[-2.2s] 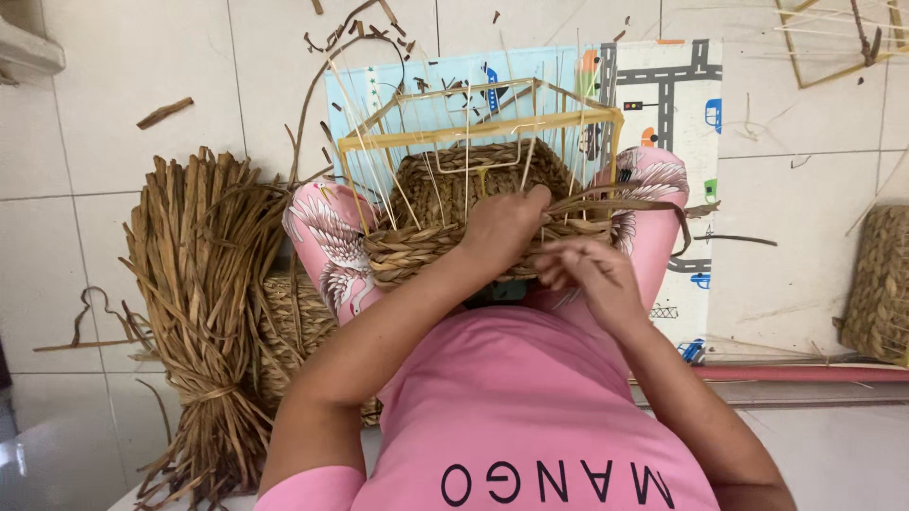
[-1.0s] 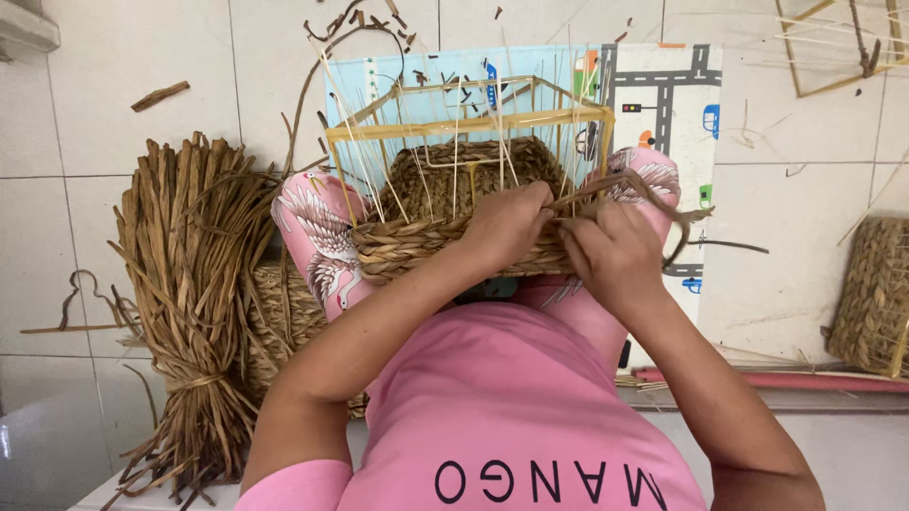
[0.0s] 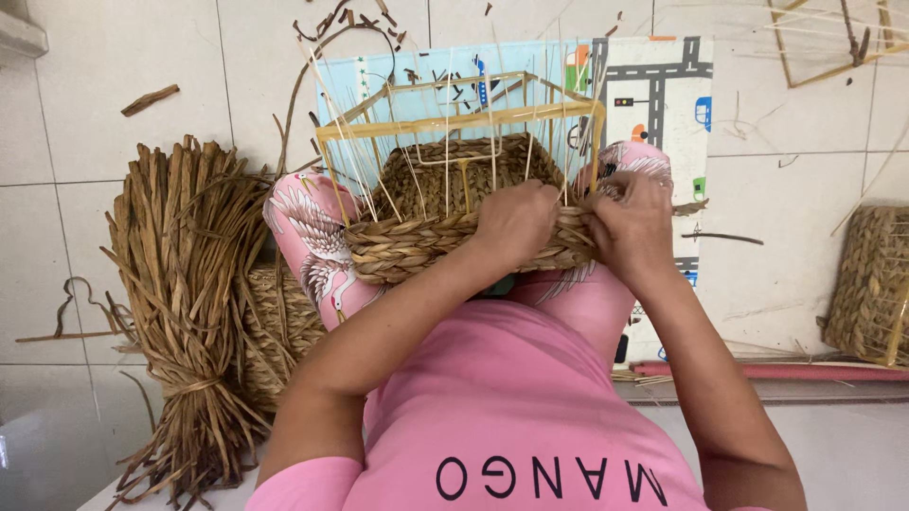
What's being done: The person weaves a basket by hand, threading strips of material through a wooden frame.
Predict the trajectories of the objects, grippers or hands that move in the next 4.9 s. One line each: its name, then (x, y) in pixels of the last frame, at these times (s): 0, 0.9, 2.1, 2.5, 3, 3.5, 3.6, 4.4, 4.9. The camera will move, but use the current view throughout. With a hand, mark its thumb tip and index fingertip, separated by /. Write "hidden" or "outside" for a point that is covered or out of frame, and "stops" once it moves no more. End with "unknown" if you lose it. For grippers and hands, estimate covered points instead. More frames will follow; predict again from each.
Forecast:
long dried brown weaving strip: hidden hidden (611, 213) (638, 212) (638, 244) (639, 275) (656, 283) (618, 227) (646, 177)
left hand: (551, 212)/(542, 215) (563, 216)/(559, 210) (554, 210)/(558, 199) (563, 214)/(561, 210) (567, 202)/(563, 188) (571, 207)/(568, 197) (569, 209)/(568, 200) (584, 222)/(588, 204) (578, 224)/(579, 210)
right hand: (591, 216)/(593, 197) (623, 205)/(616, 190) (568, 253)/(567, 239) (617, 216)/(624, 188) (594, 244)/(606, 224) (618, 205)/(613, 177) (604, 186)/(602, 167) (602, 192)/(594, 195) (657, 177)/(667, 156)

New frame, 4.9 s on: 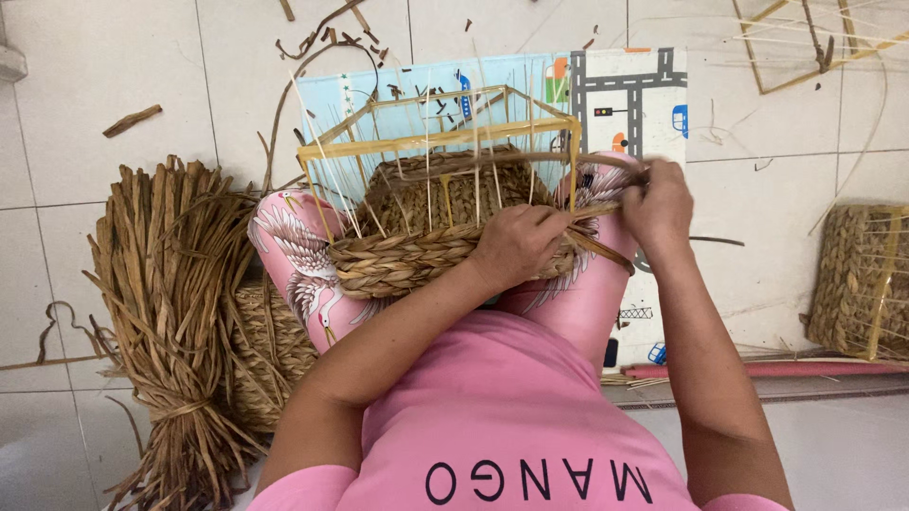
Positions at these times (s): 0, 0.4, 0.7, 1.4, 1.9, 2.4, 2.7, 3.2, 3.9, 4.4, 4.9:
partly woven rectangular basket with frame: (445, 192) (442, 192) (439, 189) (419, 201) (484, 223) (521, 180) (524, 174) (532, 181) (527, 184) (518, 182) (495, 191)
long dried brown weaving strip: (625, 185) (681, 195) (737, 223) (586, 221) (535, 391) (479, 282) (477, 261) (401, 208) (433, 266) (463, 267) (473, 277)
loose dried brown fibre strip: hidden hidden hidden hidden hidden hidden hidden hidden hidden (250, 281) (96, 297)
left hand: (562, 232)/(562, 219) (549, 216)/(548, 196) (588, 213)/(591, 207) (563, 232)/(562, 208) (370, 380)/(387, 359) (351, 248)/(354, 236) (369, 236)/(370, 231) (376, 246)/(371, 241) (388, 227)/(382, 227) (265, 285)/(248, 283) (213, 307)/(222, 301)
right hand: (637, 184)/(645, 163) (723, 170)/(711, 178) (821, 215)/(766, 224) (604, 211)/(602, 202) (708, 115)/(689, 110) (687, 154)/(678, 157) (658, 153)/(678, 139) (390, 216)/(377, 202) (429, 242)/(429, 233) (451, 244)/(455, 222) (379, 286)/(363, 262)

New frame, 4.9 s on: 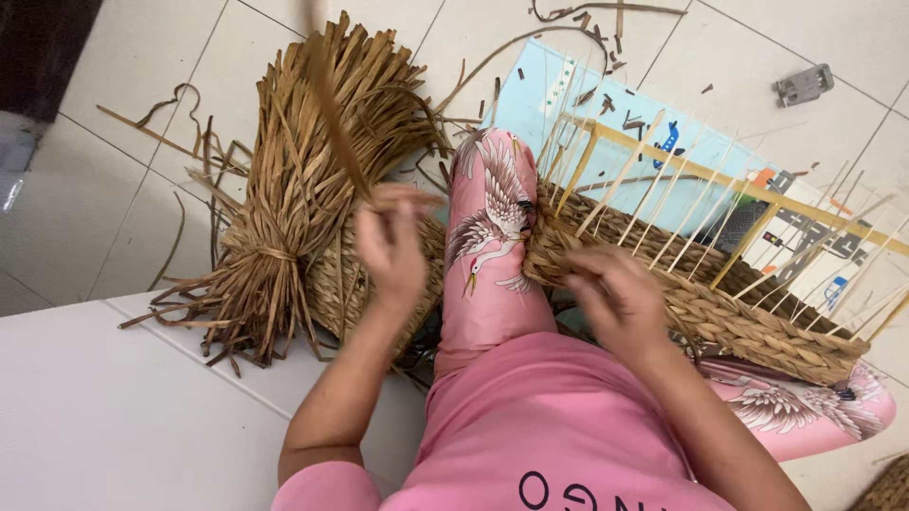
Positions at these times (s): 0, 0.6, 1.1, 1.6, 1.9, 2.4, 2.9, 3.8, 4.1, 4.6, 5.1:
partly woven rectangular basket with frame: (710, 263) (714, 263) (714, 263) (727, 266) (729, 262) (718, 267) (718, 269) (715, 261) (712, 261) (716, 259) (710, 264)
long dried brown weaving strip: (632, 321) (648, 342) (648, 342) (661, 350) (642, 326) hidden hidden hidden hidden hidden hidden
loose dried brown fibre strip: (338, 135) (581, 266) (704, 305) (713, 309) (719, 303) hidden hidden (784, 358) (706, 311) (667, 348) (630, 383)
left hand: (412, 204)/(419, 204) (479, 220)/(481, 211) (576, 269)/(580, 258) (574, 242)/(583, 229) (567, 237)/(565, 232) (569, 225)/(576, 209) (577, 247)/(585, 238) (582, 232)/(583, 230) (564, 243)/(578, 238) (598, 239)/(605, 232) (584, 251)/(590, 248)
right hand: (569, 279)/(573, 251) (667, 328)/(672, 296) (747, 345)/(768, 311) (609, 272)/(612, 266) (608, 256)/(605, 241) (583, 252)/(583, 240) (632, 264)/(635, 255) (643, 298)/(653, 255) (670, 267)/(688, 237) (629, 289)/(648, 280) (656, 287)/(635, 266)

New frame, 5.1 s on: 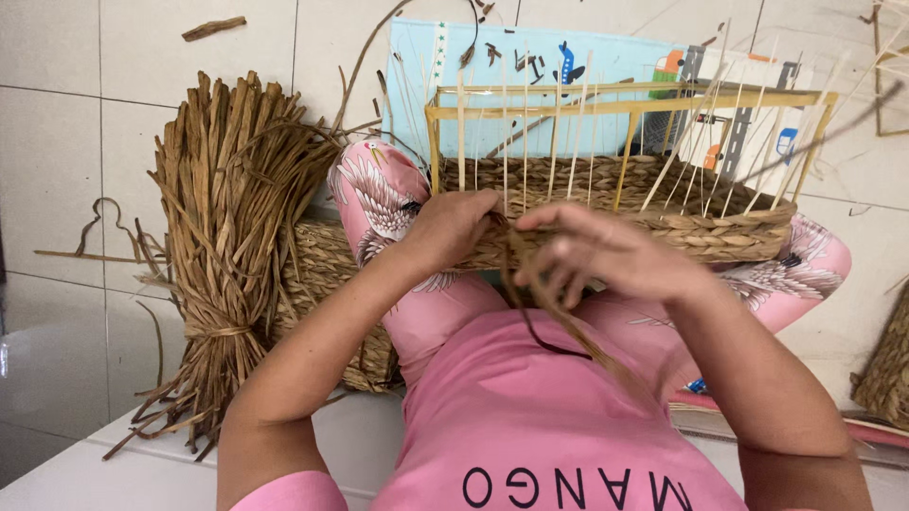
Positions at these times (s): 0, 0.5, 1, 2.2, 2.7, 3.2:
loose dried brown fibre strip: (575, 329) (527, 287) (670, 284) (686, 352) (754, 347) (757, 334)
left hand: (490, 218)/(494, 213) (495, 206)/(497, 201) (503, 213)/(506, 205) (516, 216)/(511, 206) (523, 213)/(521, 202) (522, 200)/(515, 194)
right hand: (550, 236)/(529, 221) (503, 250)/(514, 244) (673, 194)/(694, 170) (527, 217)/(526, 206) (691, 180)/(691, 151) (583, 231)/(592, 228)

